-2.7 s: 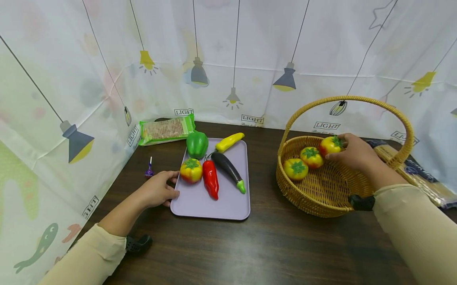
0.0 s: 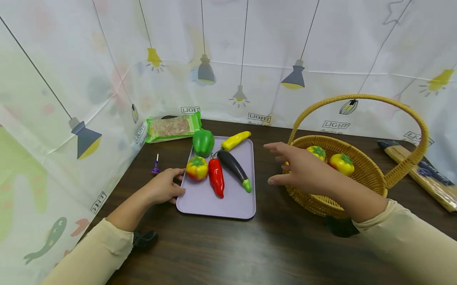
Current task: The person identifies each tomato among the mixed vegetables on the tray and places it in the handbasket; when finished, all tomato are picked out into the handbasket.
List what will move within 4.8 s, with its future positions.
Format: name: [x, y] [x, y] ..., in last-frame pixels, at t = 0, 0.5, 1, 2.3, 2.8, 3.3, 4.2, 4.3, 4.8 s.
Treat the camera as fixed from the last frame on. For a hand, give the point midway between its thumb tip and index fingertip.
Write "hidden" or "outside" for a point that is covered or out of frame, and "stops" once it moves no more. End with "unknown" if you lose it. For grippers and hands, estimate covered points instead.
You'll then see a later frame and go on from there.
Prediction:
yellow-red tomato with green top: [197, 169] [197, 169] [197, 169] [195, 167] [194, 167] [201, 165] [235, 162] [240, 161] [264, 159]
right hand: [273, 163] [239, 164] [221, 166] [203, 164] [202, 165] [208, 163] [243, 160] [248, 160] [272, 158]

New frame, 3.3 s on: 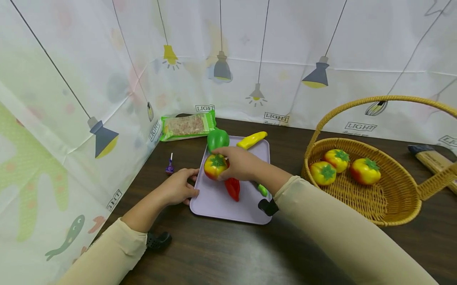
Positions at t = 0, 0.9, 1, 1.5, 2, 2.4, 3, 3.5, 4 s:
yellow-red tomato with green top: [216, 166] [251, 165] [257, 164] [284, 163] [303, 163] [318, 161] [343, 162] [352, 164] [351, 171]
right hand: [223, 164] [260, 163] [266, 164] [293, 162] [312, 161] [328, 161] [350, 159] [359, 161] [358, 169]

